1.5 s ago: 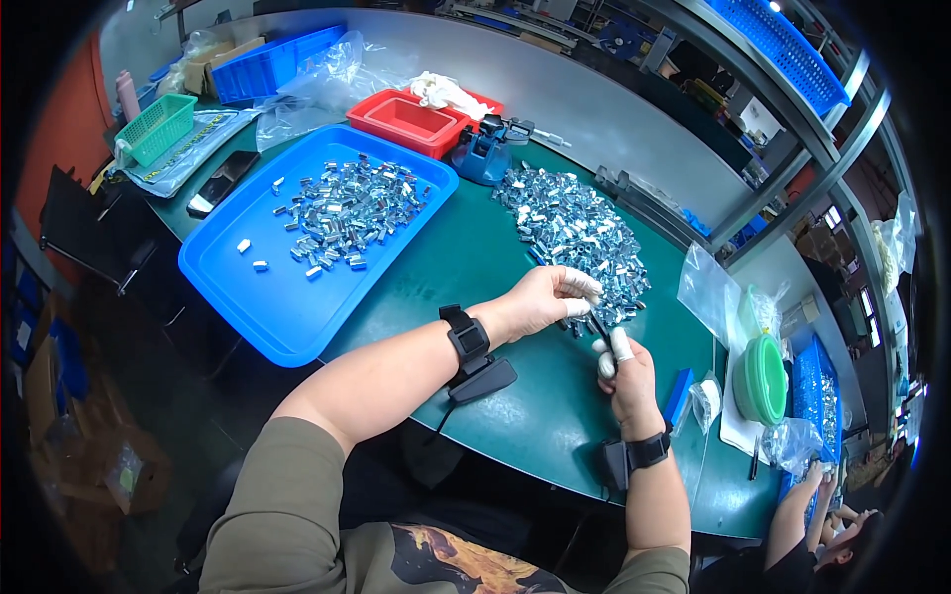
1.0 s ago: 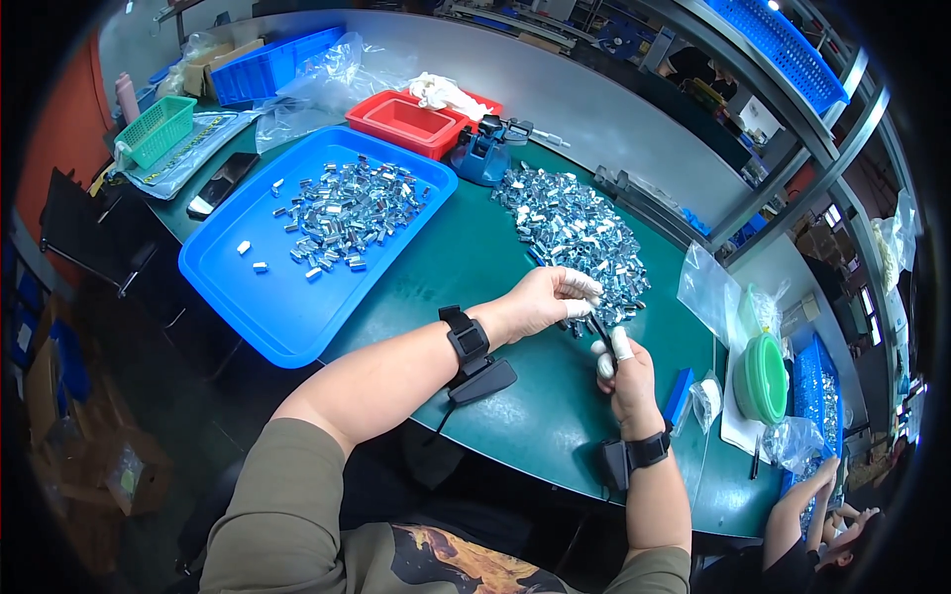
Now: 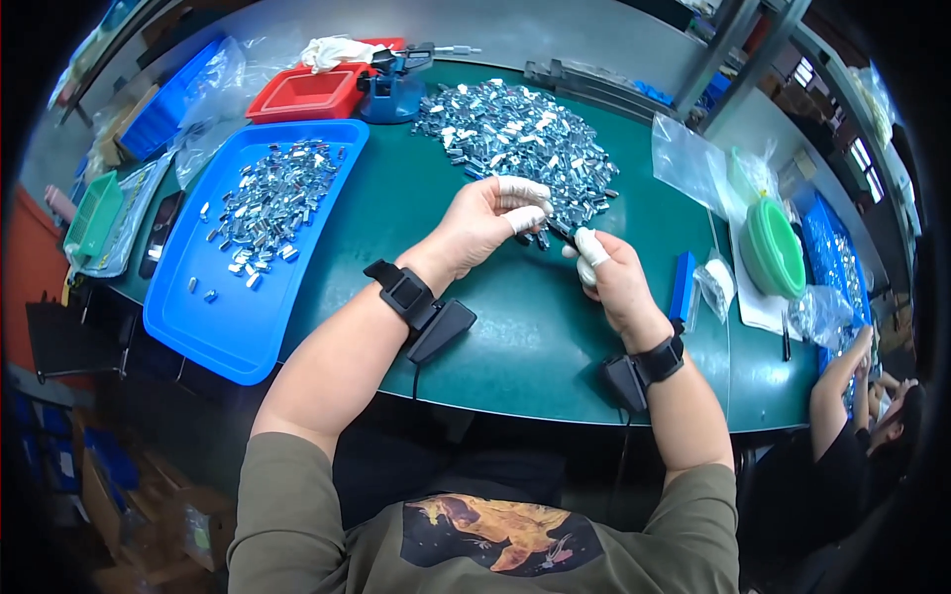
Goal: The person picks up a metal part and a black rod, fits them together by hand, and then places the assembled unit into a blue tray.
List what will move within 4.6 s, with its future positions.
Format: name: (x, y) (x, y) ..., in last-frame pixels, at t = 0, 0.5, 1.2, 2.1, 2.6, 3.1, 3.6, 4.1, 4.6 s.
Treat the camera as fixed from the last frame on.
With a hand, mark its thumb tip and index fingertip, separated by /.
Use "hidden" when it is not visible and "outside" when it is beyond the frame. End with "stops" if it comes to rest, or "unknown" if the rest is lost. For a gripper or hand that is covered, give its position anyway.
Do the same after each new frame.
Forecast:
black rod: (563, 236) (548, 236) (550, 244) (549, 243) (564, 228) (558, 233) (578, 214) (576, 216) (563, 222)
small silver metal part: (545, 215) (534, 223) (535, 231) (532, 232) (549, 212) (551, 218) (565, 194) (562, 196) (545, 203)
left hand: (540, 215)/(547, 195) (539, 207)/(533, 237) (539, 209)/(527, 242) (539, 206)/(520, 244) (540, 200)/(550, 209) (548, 211)/(557, 207) (531, 181)/(546, 181) (510, 168)/(538, 172) (541, 202)/(546, 186)
right hand: (576, 239)/(568, 251) (558, 249)/(557, 243) (564, 245)/(552, 258) (570, 240)/(558, 263) (580, 228)/(562, 249) (566, 244)/(552, 260) (576, 235)/(569, 234) (576, 237)/(572, 233) (569, 239)/(562, 236)

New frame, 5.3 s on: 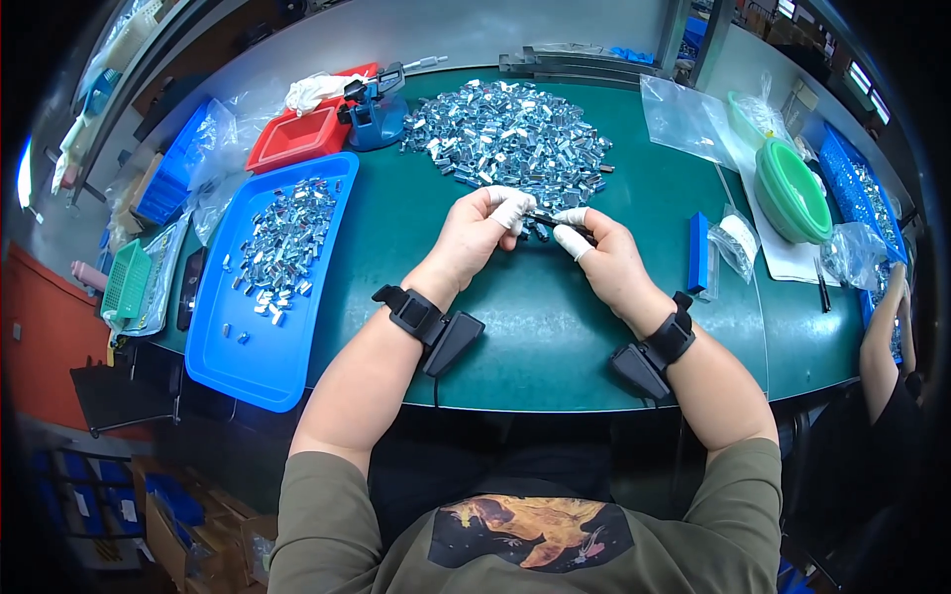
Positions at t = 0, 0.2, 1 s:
left hand: (520, 192)/(525, 205) (518, 193)/(519, 210) (414, 159)/(409, 145)

